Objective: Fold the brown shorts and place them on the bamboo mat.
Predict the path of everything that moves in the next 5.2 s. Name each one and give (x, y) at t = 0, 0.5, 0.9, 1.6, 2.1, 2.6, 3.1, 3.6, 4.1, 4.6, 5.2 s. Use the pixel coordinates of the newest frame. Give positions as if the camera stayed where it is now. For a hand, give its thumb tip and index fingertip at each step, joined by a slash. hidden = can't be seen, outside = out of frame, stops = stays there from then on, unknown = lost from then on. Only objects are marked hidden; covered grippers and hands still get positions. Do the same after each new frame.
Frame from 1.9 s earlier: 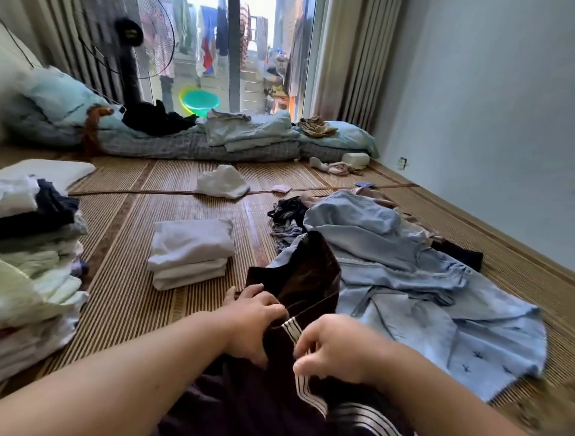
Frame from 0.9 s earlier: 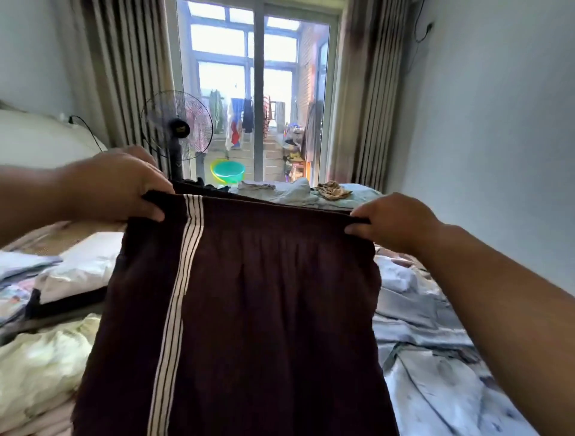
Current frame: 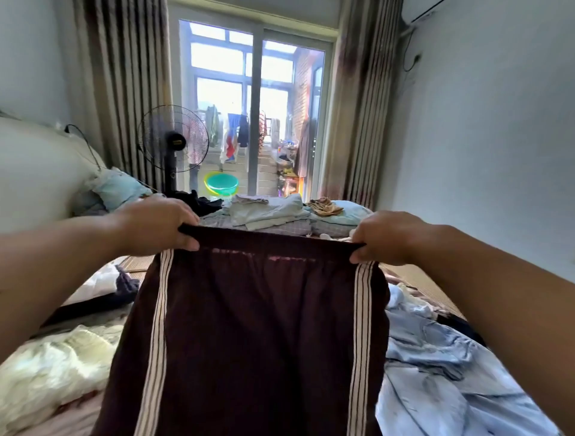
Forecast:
brown shorts with white stripes: (261, 355) (260, 302) (249, 341) (291, 330) (285, 321) (272, 320) (288, 328) (267, 415) (273, 410) outside outside
left hand: (198, 248)/(201, 235) (166, 187)/(134, 187) (194, 208)/(168, 199) (278, 162)/(278, 166) (248, 267)/(264, 247) (256, 235)/(250, 232) (265, 329)/(252, 313) outside (248, 371)/(241, 373) outside/(235, 402) outside/(208, 409)
right hand: (344, 255)/(351, 248) (355, 201)/(381, 207) (341, 209)/(351, 213) (282, 212)/(298, 189) (318, 207)/(298, 187) (311, 219)/(313, 212) (335, 331)/(333, 315) outside (307, 345)/(320, 337) (263, 431)/(275, 395) (243, 420)/(259, 390)

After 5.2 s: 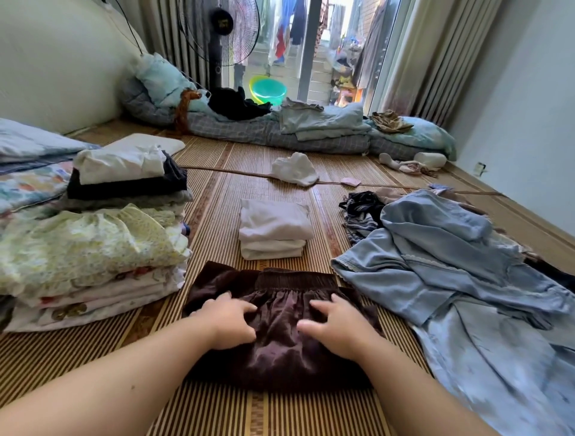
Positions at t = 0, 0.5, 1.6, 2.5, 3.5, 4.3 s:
brown shorts with white stripes: (283, 333) (283, 339) (283, 339) (283, 339) (229, 208) (237, 197)
folded white clothes: (274, 228) (276, 226) (320, 231) (290, 301) (263, 207) (275, 202)
left hand: (258, 331)/(258, 303) (269, 224)/(254, 207) (303, 226)/(293, 194) (282, 344)/(294, 276) (305, 246)/(306, 201) (445, 280)/(449, 253)
right hand: (296, 320)/(310, 295) (285, 212)/(305, 202) (325, 219)/(328, 222) (305, 344)/(298, 276) (304, 235)/(309, 199) (490, 322)/(506, 293)

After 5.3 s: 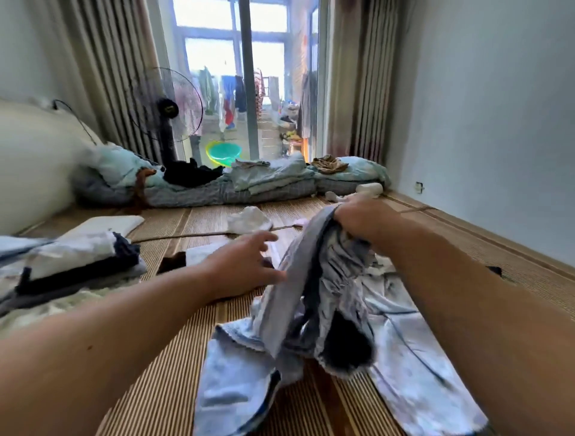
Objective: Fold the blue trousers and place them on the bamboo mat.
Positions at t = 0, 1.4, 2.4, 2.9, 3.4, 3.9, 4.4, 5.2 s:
light blue denim trousers: (301, 306) (264, 281) (293, 92) (290, 45) (256, 48) (270, 110) (301, 36) (271, 209)
left hand: (285, 276)/(281, 238) (224, 211)/(233, 224) outside outside outside outside outside (243, 144)/(257, 135)
right hand: (337, 214)/(334, 225) (276, 180)/(279, 203) outside outside outside outside outside (295, 148)/(294, 150)

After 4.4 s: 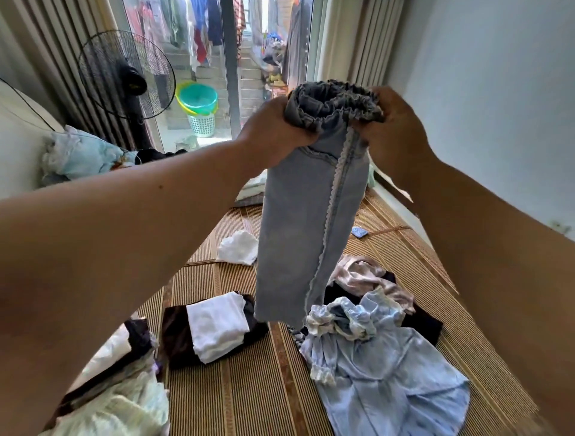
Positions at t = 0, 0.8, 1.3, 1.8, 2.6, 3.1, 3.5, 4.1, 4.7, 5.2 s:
light blue denim trousers: (310, 207) (280, 415) (269, 432) outside (279, 430) (278, 414) outside (284, 405) outside outside
left hand: (322, 138)/(320, 120) (270, 430)/(278, 413) outside outside outside outside outside (276, 413)/(271, 380) (244, 420)/(237, 384) outside/(241, 427)
right hand: (347, 120)/(348, 101) (306, 416)/(303, 400) outside outside/(302, 435) outside outside outside (296, 401)/(299, 376) (274, 419)/(283, 411) (275, 427)/(285, 415)

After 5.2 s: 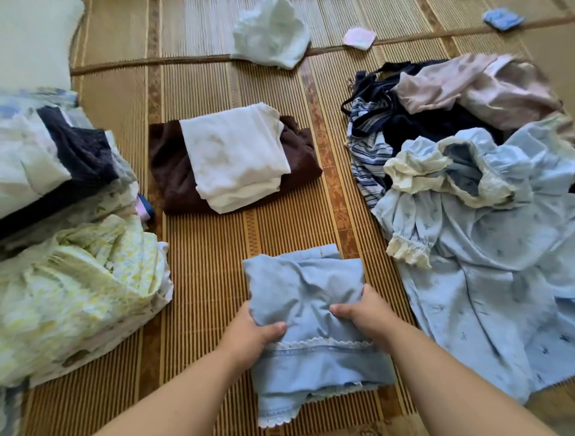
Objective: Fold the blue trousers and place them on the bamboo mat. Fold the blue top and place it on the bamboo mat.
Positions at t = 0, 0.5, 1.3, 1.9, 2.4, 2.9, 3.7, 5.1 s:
light blue denim trousers: (313, 333) (279, 175) (227, 158) (217, 150) stops
light blue patterned top with lace collar: (485, 256) (485, 256) (485, 256) (485, 256) (476, 266) outside hidden hidden
left hand: (287, 328)/(275, 305) (227, 161)/(220, 144) (221, 175)/(214, 130) (455, 217)/(473, 176) (446, 188)/(434, 184) (459, 54)/(461, 67) unknown
right hand: (328, 311)/(342, 295) (308, 166)/(317, 147) (253, 146)/(271, 107) (512, 228)/(538, 187) (510, 183)/(511, 192) outside unknown

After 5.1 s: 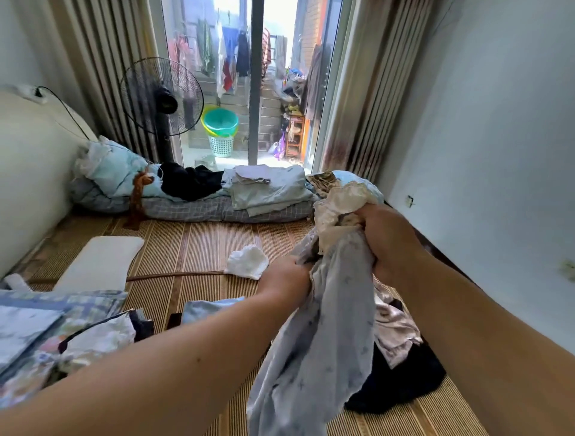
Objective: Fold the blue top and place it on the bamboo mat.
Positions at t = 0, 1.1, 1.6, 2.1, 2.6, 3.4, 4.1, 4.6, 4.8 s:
light blue patterned top with lace collar: (323, 324) (323, 352) (323, 353) (337, 357) (335, 369) (325, 367) (389, 379) (441, 365) (424, 367)
left hand: (309, 261)/(310, 277) (317, 297)/(315, 266) (249, 245)/(256, 246) (287, 232)/(296, 234) (281, 261)/(284, 272) (263, 251)/(274, 248) (306, 270)/(304, 267) (370, 343)/(363, 356) (338, 309)/(342, 319)
right hand: (344, 202)/(335, 205) (344, 230)/(356, 253) (446, 259)/(439, 267) (429, 279)/(413, 275) (425, 266)/(411, 270) (463, 302)/(468, 312) (460, 268)/(449, 258) (458, 235)/(448, 226) (492, 270)/(490, 269)

